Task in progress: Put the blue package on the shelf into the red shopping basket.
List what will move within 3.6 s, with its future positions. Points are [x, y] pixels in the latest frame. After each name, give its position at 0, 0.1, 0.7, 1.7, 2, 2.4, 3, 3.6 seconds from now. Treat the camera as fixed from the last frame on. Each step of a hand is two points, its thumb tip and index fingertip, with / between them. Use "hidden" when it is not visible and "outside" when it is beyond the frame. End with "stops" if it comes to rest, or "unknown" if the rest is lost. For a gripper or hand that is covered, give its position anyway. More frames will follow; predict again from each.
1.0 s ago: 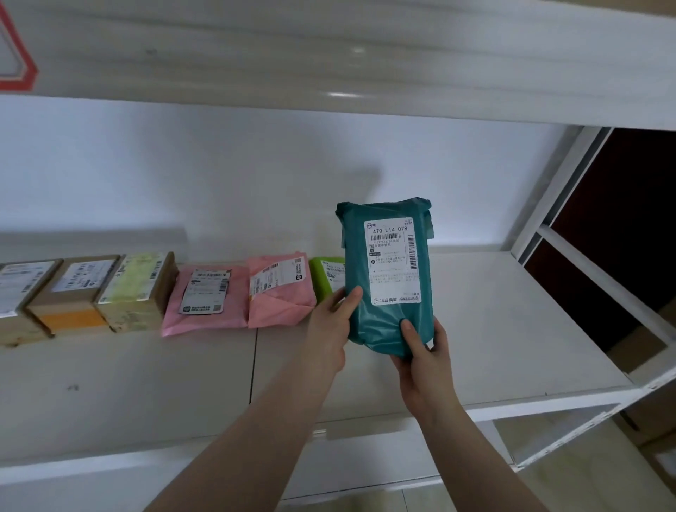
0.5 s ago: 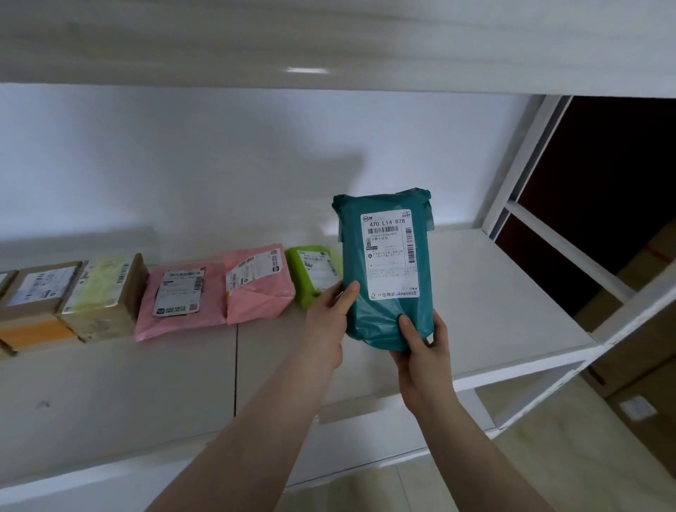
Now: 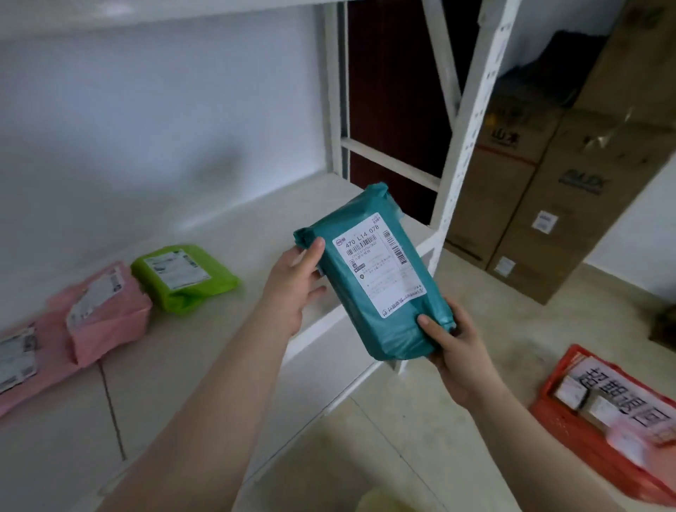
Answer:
teal blue package with white label: [377, 273] [429, 284] outside outside outside outside [645, 457] [641, 458]
left hand: [324, 239]/[321, 243] [397, 267]/[377, 271] outside outside outside outside/[667, 448] [632, 459]/[625, 459] [631, 458]/[614, 457]
right hand: [419, 317]/[425, 292] [464, 333]/[469, 314] outside outside outside outside [655, 478]/[662, 487] [650, 475]/[658, 487]

